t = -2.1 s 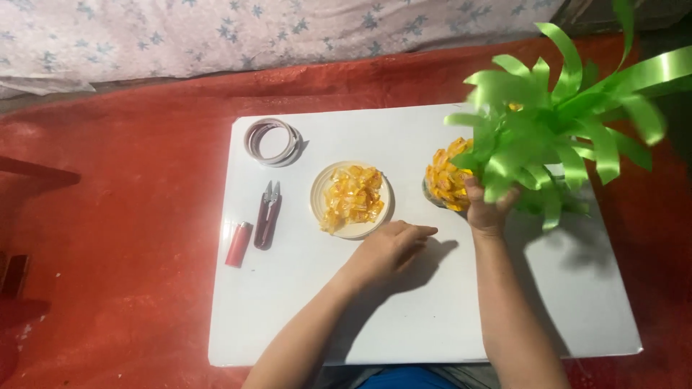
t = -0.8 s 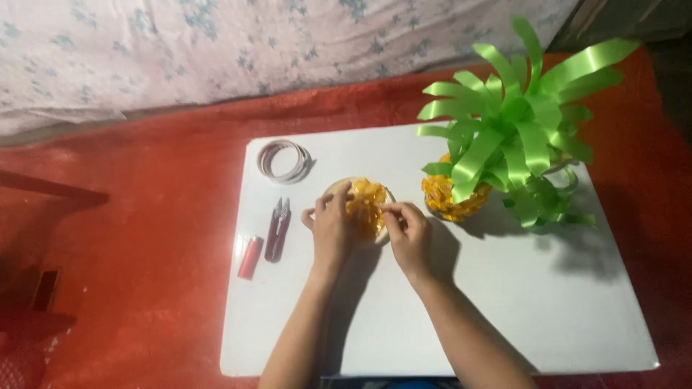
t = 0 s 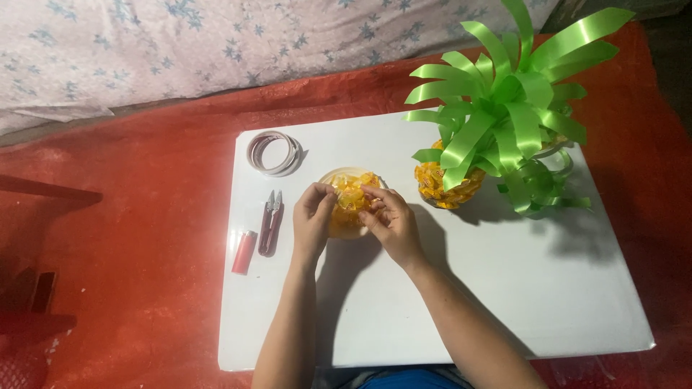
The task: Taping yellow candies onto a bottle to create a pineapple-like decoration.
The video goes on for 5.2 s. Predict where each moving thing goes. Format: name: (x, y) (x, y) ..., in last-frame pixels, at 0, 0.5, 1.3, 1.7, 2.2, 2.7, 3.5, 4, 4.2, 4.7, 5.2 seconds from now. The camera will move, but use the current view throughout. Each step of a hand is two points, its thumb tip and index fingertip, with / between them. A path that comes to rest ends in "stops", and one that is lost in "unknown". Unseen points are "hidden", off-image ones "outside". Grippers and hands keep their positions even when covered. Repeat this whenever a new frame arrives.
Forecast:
yellow wrapped candy: (349, 198) (343, 203) (337, 198) (369, 201) (374, 202) (369, 206) (360, 206) (368, 204) stops
left hand: (333, 195)/(338, 194) (329, 196)/(332, 196) (321, 192)/(320, 187) (355, 200)/(358, 195) (365, 207)/(365, 205) (340, 192)/(350, 189) (335, 196)/(344, 176) (365, 212)/(368, 198) (358, 202)/(353, 193) (364, 205)/(356, 199) (365, 205)/(360, 199)
right hand: (361, 213)/(362, 190) (358, 208)/(355, 201) (357, 220)/(344, 204) (376, 200)/(379, 216) (387, 201)/(386, 219) (379, 204)/(381, 223) (371, 204)/(370, 224) (374, 203)/(382, 221) (373, 206)/(378, 223) (371, 207)/(371, 211) (373, 205)/(375, 206)

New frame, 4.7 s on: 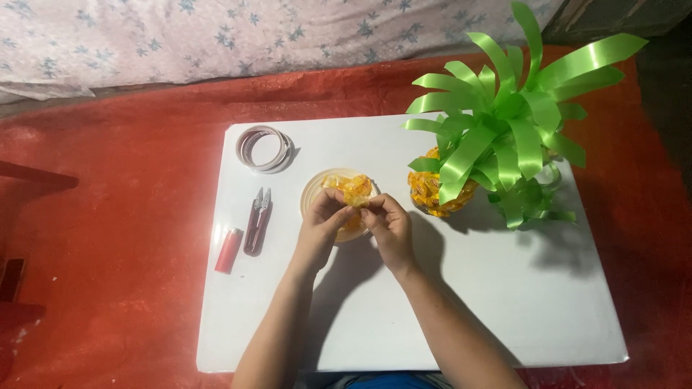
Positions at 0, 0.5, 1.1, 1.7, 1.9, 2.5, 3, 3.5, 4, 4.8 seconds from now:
candy pineapple decoration with green ribbon leaves: (449, 176) (449, 176) (449, 176) (449, 176) (449, 176) (449, 176) (449, 176) (447, 152) (463, 140) (415, 198)
yellow wrapped candy: (358, 202) (360, 203) (351, 209) (357, 226) (364, 224) (345, 202) (348, 192) (350, 199) (354, 199) (370, 212)
left hand: (357, 209)/(349, 202) (358, 209)/(352, 203) (349, 199)/(350, 203) (352, 223)/(360, 211) (360, 236)/(369, 197) (344, 208)/(345, 195) (339, 199)/(335, 194) (350, 202)/(341, 189) (352, 204)/(344, 187) (370, 216)/(364, 205)
right hand: (363, 211)/(362, 215) (365, 210)/(367, 210) (352, 217)/(358, 220) (362, 224)/(357, 217) (371, 221)/(364, 211) (356, 245)/(356, 263) (472, 212)/(490, 185) (443, 150)/(460, 113) (491, 118)/(472, 113) (418, 162)/(411, 162)

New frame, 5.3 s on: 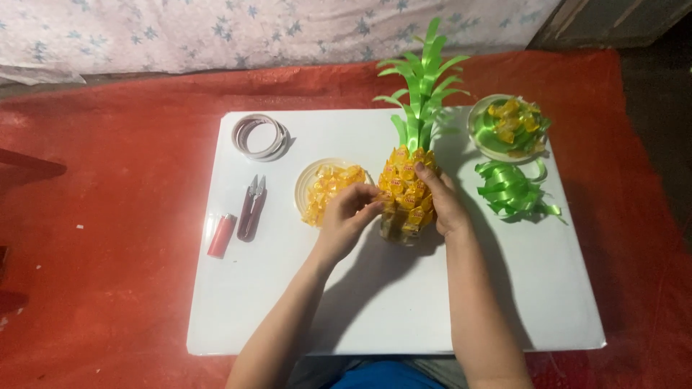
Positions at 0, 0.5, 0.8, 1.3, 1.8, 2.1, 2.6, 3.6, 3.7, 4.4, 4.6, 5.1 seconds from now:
yellow wrapped candy: (386, 202) (394, 215) (399, 219) (399, 217) (400, 217) (400, 217) (401, 217) (403, 216) (405, 217) (410, 217) stops
left hand: (385, 206)/(381, 194) (393, 223)/(391, 210) (398, 225)/(395, 212) (395, 222)/(392, 210) (396, 221)/(394, 210) (397, 221)/(393, 209) (398, 219)/(395, 208) (400, 221)/(389, 208) (402, 221)/(388, 216) (398, 221)/(393, 220) (398, 221)/(393, 220) (400, 227)/(407, 223)
right hand: (403, 154)/(417, 159) (412, 153)/(415, 156) (414, 152)/(413, 154) (414, 153)/(412, 155) (415, 154)/(410, 153) (413, 153)/(412, 152) (412, 154)/(412, 151) (415, 154)/(416, 152) (414, 155)/(415, 152) (428, 167)/(417, 162) (414, 171)/(417, 157) (418, 168)/(421, 153)

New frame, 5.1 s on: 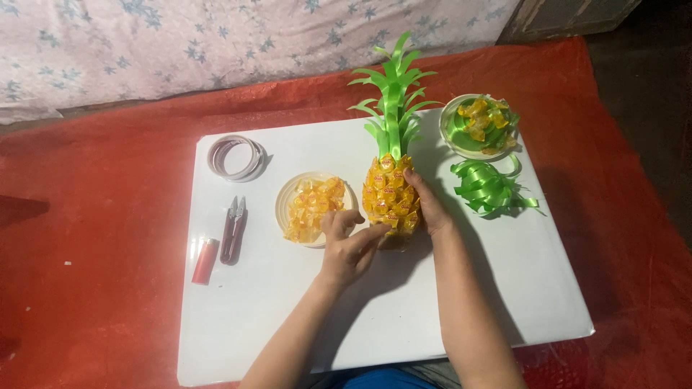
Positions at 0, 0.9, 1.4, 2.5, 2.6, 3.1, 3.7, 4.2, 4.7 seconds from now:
candy pineapple decoration with green ribbon leaves: (391, 189) (392, 189) (390, 190) (399, 196) (398, 197) (422, 174) (416, 173) (406, 179) (407, 178)
left hand: (381, 234)/(387, 229) (385, 238)/(398, 237) (398, 247)/(405, 236) (363, 233)/(366, 209) (362, 233)/(365, 209) (359, 229)/(364, 208) (355, 227)/(361, 207) (362, 227)/(368, 213) (329, 209)/(330, 192)
right hand: (389, 175)/(395, 158) (394, 168)/(390, 160) (383, 172)/(390, 157) (416, 172)/(391, 170) (420, 171)/(396, 170) (439, 171)/(451, 139) (403, 189)/(419, 160) (417, 197)/(422, 198) (403, 247)/(402, 241)

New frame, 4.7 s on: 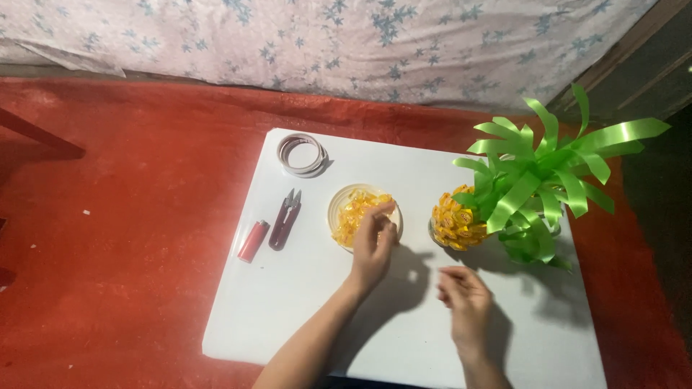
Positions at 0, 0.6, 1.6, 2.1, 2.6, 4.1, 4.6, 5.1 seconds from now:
yellow wrapped candy: hidden hidden (347, 200) (366, 208) (331, 192) (373, 220) (379, 223) (385, 224)
left hand: (390, 224)/(394, 209) (360, 232)/(362, 205) (338, 201)/(344, 195) (357, 212)/(363, 208) (330, 192)/(333, 192) (367, 220)/(368, 217) (373, 226)/(373, 222) (378, 230)/(380, 215)
right hand: (441, 277)/(442, 272) (384, 238)/(388, 227) (387, 232)/(386, 223) (372, 220)/(375, 211) (376, 228)/(382, 221) (389, 219)/(379, 218) (381, 227)/(382, 229) (392, 225)/(391, 230)

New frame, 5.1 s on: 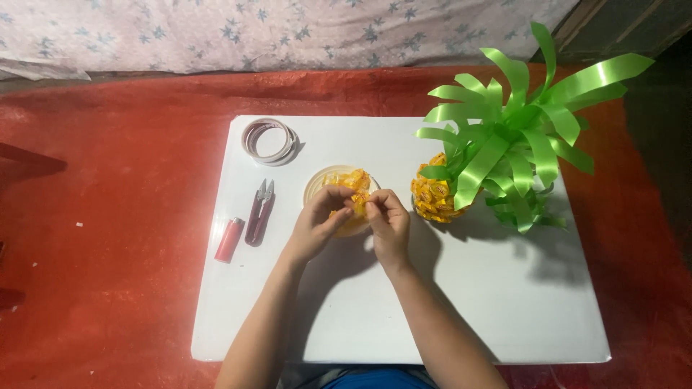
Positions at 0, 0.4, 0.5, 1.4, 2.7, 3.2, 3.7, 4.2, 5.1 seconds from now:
yellow wrapped candy: (360, 203) (359, 207) (362, 207) (356, 205) (358, 202) (354, 202) (351, 208) (354, 208) (327, 192)
left hand: (353, 211)/(354, 194) (353, 215)/(351, 205) (356, 217)/(354, 206) (352, 209)/(350, 204) (348, 200)/(356, 191) (352, 204)/(353, 195) (348, 204)/(348, 203) (355, 208)/(354, 205) (317, 189)/(320, 184)
right hand: (367, 204)/(367, 209) (372, 199)/(370, 209) (374, 198)/(374, 210) (362, 200)/(356, 200) (371, 198)/(364, 212) (358, 205)/(359, 212) (360, 206)/(358, 216) (360, 205)/(357, 211) (351, 243)/(342, 243)

